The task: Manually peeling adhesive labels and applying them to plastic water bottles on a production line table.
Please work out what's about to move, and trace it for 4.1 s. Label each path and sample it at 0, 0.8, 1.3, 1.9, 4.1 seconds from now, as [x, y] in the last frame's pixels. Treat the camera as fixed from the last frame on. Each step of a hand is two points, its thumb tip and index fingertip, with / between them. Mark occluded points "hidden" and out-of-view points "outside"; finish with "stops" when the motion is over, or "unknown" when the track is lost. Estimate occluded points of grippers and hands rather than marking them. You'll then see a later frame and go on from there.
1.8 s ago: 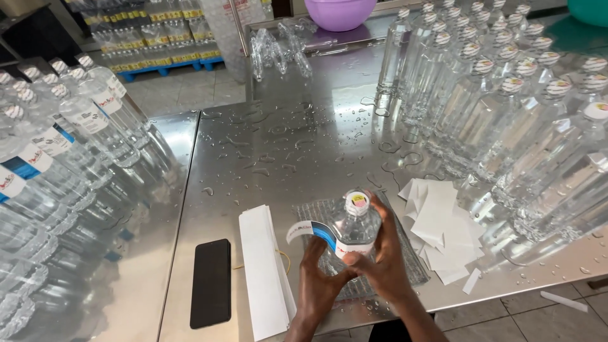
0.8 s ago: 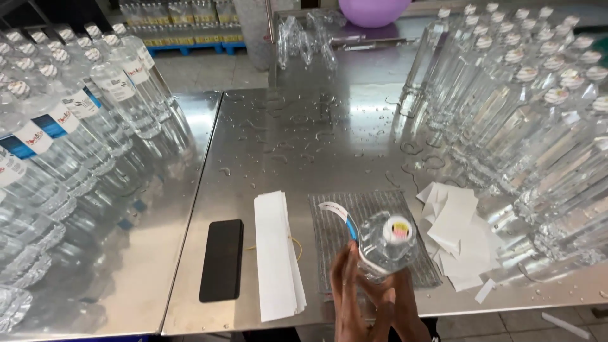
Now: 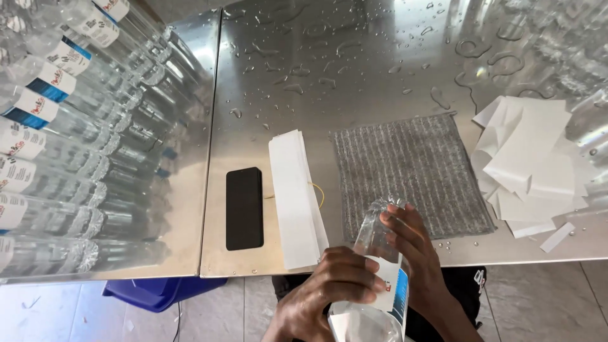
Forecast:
clear water bottle with blue and white label: [375, 283] [388, 272] [276, 130] [124, 68] hidden
left hand: outside/[371, 297] [390, 272]/[403, 220] [291, 175]/[265, 139] [134, 66]/[101, 82] [398, 278]/[388, 227]
right hand: [378, 259]/[387, 237] [390, 242]/[397, 204] [392, 254]/[439, 185] [517, 158]/[521, 144] outside

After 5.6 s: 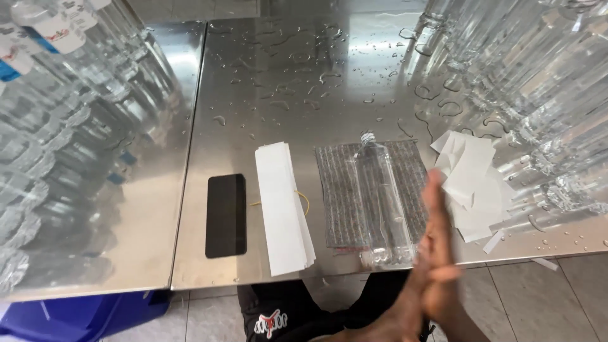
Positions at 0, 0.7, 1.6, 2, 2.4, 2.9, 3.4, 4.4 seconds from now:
blue and white adhesive label: hidden hidden [272, 221] [326, 261] [336, 257] [375, 278] [377, 265] [370, 277]
left hand: outside/[428, 253] [441, 334]/[448, 274] [274, 286]/[285, 271] outside/[329, 326] [333, 292]/[327, 258] [369, 286]/[371, 260] [379, 287]/[380, 256] [348, 290]/[360, 274]
right hand: [458, 279]/[433, 189] [517, 269]/[464, 197] [334, 274]/[313, 285] [323, 254]/[313, 257] [348, 287]/[348, 258] [368, 288]/[386, 291] [380, 297]/[374, 281] [366, 299]/[369, 299]

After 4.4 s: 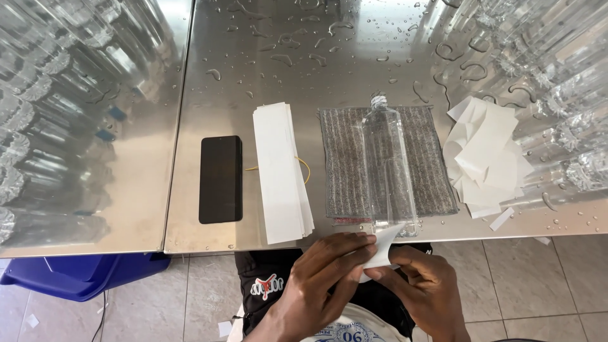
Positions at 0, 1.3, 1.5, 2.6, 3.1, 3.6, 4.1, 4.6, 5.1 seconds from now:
blue and white adhesive label: [380, 251] [368, 273] [383, 276] [491, 247] [465, 195] [485, 207] [445, 190] [468, 207] [519, 219]
short white backing paper piece: hidden [326, 198] [340, 195] hidden hidden hidden hidden hidden hidden
long white backing paper strip: hidden hidden hidden hidden hidden [436, 198] [367, 169] [384, 165] [383, 155]
left hand: [358, 265]/[373, 250] [322, 212]/[341, 225] [337, 201]/[348, 216] [483, 228]/[481, 192] [471, 287]/[467, 259] [420, 243]/[429, 233] [327, 175]/[347, 174] [394, 198]/[402, 212] [381, 164]/[395, 161]
right hand: [373, 271]/[376, 270] [389, 292]/[373, 255] [410, 293]/[392, 257] [525, 246]/[515, 210] [522, 230]/[505, 200] [462, 237]/[443, 245] [501, 208]/[486, 172] [534, 229]/[489, 186] outside/[589, 223]

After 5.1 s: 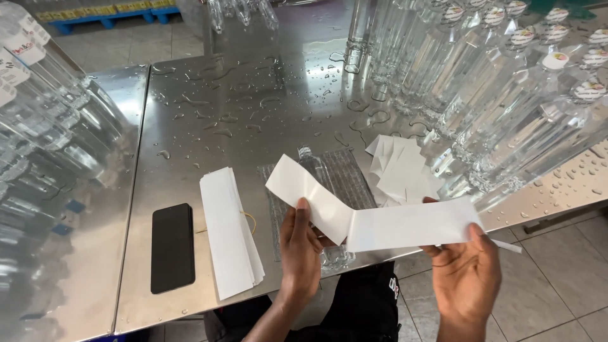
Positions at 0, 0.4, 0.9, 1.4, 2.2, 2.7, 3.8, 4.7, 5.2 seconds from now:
blue and white adhesive label: [413, 226] [602, 257] [467, 198] [279, 198] [324, 205] [319, 171] [318, 176] [326, 207] [330, 223]
long white backing paper strip: [309, 198] [405, 159] [407, 173] stops
left hand: [300, 205]/[315, 200] [394, 150]/[392, 146] [410, 235]/[417, 200] [277, 245]/[266, 194] [284, 210]/[283, 204] [287, 173]/[285, 176] [296, 180]/[293, 185] [301, 202]/[290, 182] [342, 242]/[294, 199]
right hand: [476, 231]/[460, 217] outside [455, 222]/[495, 197] [293, 280]/[284, 240] [355, 204]/[360, 192] [338, 171]/[343, 164] [331, 175]/[331, 176] [349, 190]/[352, 183] [357, 212]/[396, 191]

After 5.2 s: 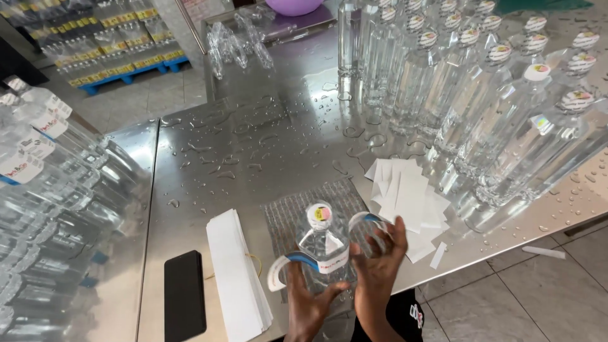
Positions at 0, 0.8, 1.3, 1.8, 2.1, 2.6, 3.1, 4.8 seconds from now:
clear plastic water bottle: [326, 249] [331, 239] [348, 233] [350, 288] [316, 320] outside outside hidden
blue and white adhesive label: [331, 262] [319, 260] [340, 251] [321, 282] [327, 294] outside outside hidden
left hand: [344, 282]/[295, 238] [341, 278]/[319, 245] [326, 305]/[303, 282] [344, 331]/[293, 289] outside/[286, 295] outside outside [79, 219]/[29, 221]
right hand: [355, 249]/[395, 222] [321, 268]/[319, 190] [325, 280]/[332, 257] [330, 283]/[339, 249] [327, 293]/[339, 264] outside/[302, 308] outside/[292, 290] [348, 252]/[357, 207]

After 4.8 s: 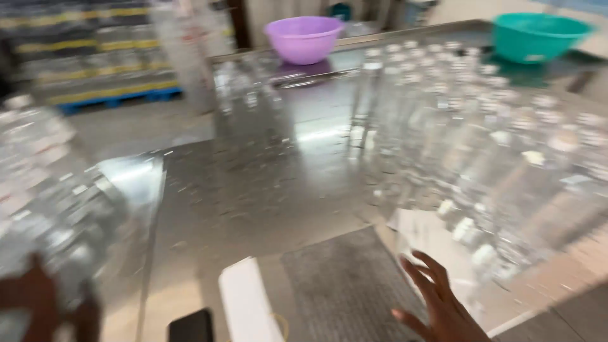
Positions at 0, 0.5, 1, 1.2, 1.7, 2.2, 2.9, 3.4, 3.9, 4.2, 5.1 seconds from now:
clear plastic water bottle: hidden [445, 136] [436, 146] [427, 158] [370, 281] [367, 288] [371, 294] stops
adhesive label with white backing: hidden hidden hidden hidden hidden [266, 328] [338, 339] outside outside outside outside
right hand: [394, 309]/[403, 259] [432, 125]/[475, 108] [422, 143]/[458, 122] [421, 141]/[460, 116] [344, 243]/[357, 226] [347, 247]/[358, 224] outside/[343, 329] outside outside outside outside

